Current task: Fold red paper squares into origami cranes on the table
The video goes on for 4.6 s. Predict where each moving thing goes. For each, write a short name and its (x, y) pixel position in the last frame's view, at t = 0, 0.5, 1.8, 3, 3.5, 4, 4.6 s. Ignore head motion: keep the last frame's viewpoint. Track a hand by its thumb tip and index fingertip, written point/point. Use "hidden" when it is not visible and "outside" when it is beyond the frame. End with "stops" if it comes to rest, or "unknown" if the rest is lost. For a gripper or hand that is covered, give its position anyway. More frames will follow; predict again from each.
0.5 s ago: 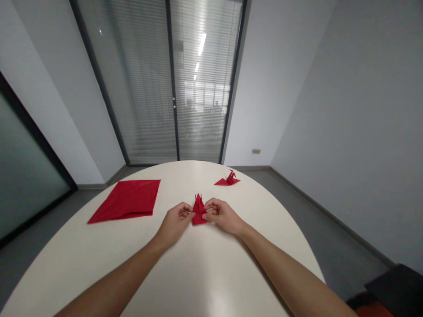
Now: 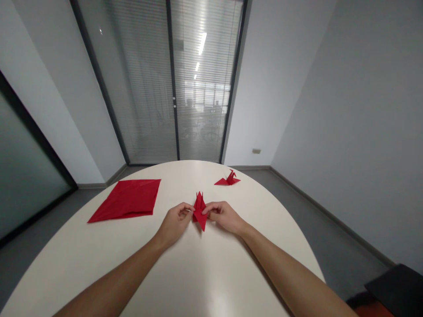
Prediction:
right hand: (209, 217)/(202, 216) (203, 215)/(204, 211) (202, 214)/(202, 206) (202, 214)/(202, 212) (200, 218)/(201, 213) (202, 214)/(202, 201) (206, 206)/(209, 200)

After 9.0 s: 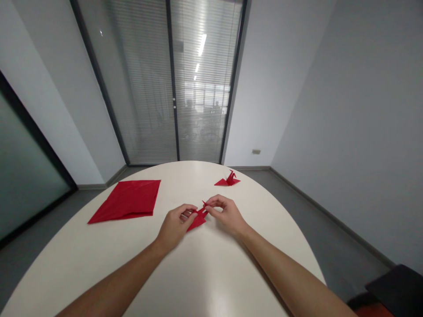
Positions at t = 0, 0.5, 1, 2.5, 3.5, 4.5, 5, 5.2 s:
left hand: (197, 214)/(198, 211) (198, 216)/(198, 213) (196, 213)/(195, 211) (192, 211)/(193, 207) (190, 205)/(191, 205) (191, 207)/(192, 206) (190, 208)/(190, 209) (189, 209)/(190, 211)

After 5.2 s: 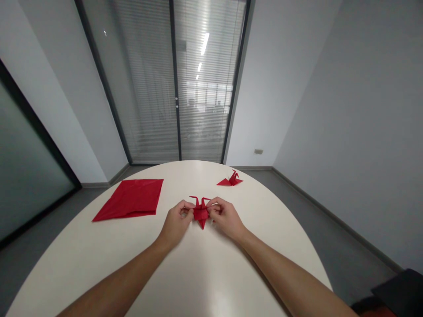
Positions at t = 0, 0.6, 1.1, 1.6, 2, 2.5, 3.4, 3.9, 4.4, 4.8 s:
left hand: (193, 209)/(194, 211) (193, 209)/(194, 211) (195, 208)/(193, 210) (194, 208)/(193, 210) (196, 207)/(194, 209) (197, 207)/(196, 209) (199, 210)/(197, 212) stops

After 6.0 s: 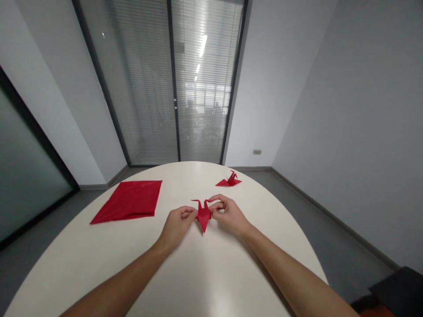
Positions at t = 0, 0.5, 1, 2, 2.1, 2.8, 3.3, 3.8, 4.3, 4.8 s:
red origami crane: (204, 215) (205, 212) (200, 210) (203, 209) (204, 207) (203, 207) (200, 209) (203, 212) (214, 198) (236, 187)
left hand: (199, 211)/(200, 213) (197, 210)/(199, 208) (196, 207)/(194, 207) (198, 214)/(197, 205) (199, 214)/(197, 204) (199, 214)/(199, 205) (197, 214)/(197, 211) (198, 212)/(197, 207) (198, 212)/(196, 207) (197, 215)/(198, 212)
right hand: (212, 215)/(208, 203) (214, 212)/(209, 199) (212, 212)/(208, 202) (207, 210)/(205, 204) (207, 211)/(206, 203) (209, 215)/(206, 201) (206, 213)/(206, 206) (206, 213)/(208, 209) (218, 201)/(221, 202) (241, 190)/(243, 193)

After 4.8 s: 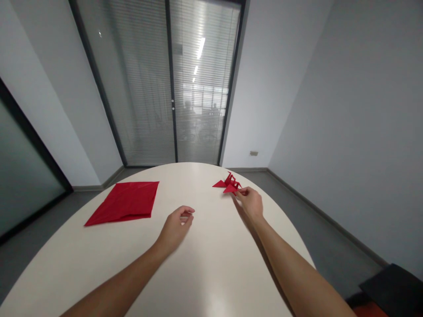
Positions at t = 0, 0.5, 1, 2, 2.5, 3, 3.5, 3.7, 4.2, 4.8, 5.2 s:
red paper square: (127, 202) (127, 202) (127, 202) (127, 202) (124, 199) (173, 221) (184, 229) (184, 229) (194, 226) stops
left hand: (193, 216)/(194, 213) (195, 225)/(199, 219) (196, 225)/(199, 220) (163, 207)/(161, 196) (145, 194)/(146, 195) (197, 230)/(199, 230) (193, 233)/(197, 224) (187, 228)/(191, 216) (185, 222)/(190, 212) (189, 224)/(190, 207) (185, 219)/(185, 205)
right hand: (236, 191)/(238, 194) (236, 191)/(239, 193) (234, 191)/(238, 193) (230, 203)/(231, 207) (221, 204)/(224, 210) (218, 203)/(220, 207) (195, 222)/(193, 208) (196, 226)/(193, 210) (189, 226)/(188, 210) (193, 216)/(198, 202) (189, 222)/(192, 206)

